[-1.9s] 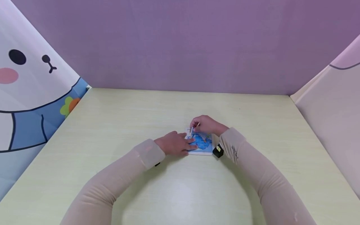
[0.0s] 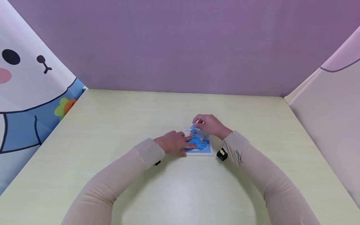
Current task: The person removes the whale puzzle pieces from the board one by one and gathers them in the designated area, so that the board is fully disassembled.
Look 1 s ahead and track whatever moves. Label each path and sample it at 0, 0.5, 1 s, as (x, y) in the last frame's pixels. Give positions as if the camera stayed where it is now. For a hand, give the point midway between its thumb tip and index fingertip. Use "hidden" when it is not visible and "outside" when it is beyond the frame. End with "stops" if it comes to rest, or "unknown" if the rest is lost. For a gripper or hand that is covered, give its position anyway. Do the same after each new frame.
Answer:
light blue corner puzzle piece: (195, 127) (208, 128) (225, 129)
right hand: (193, 125) (206, 123) (223, 124)

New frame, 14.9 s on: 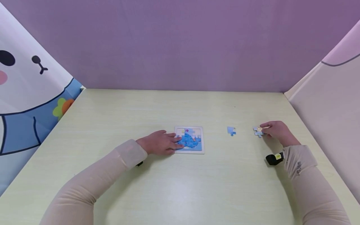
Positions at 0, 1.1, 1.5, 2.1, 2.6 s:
right hand: (261, 128) (252, 126) (239, 125) (221, 125) (206, 129)

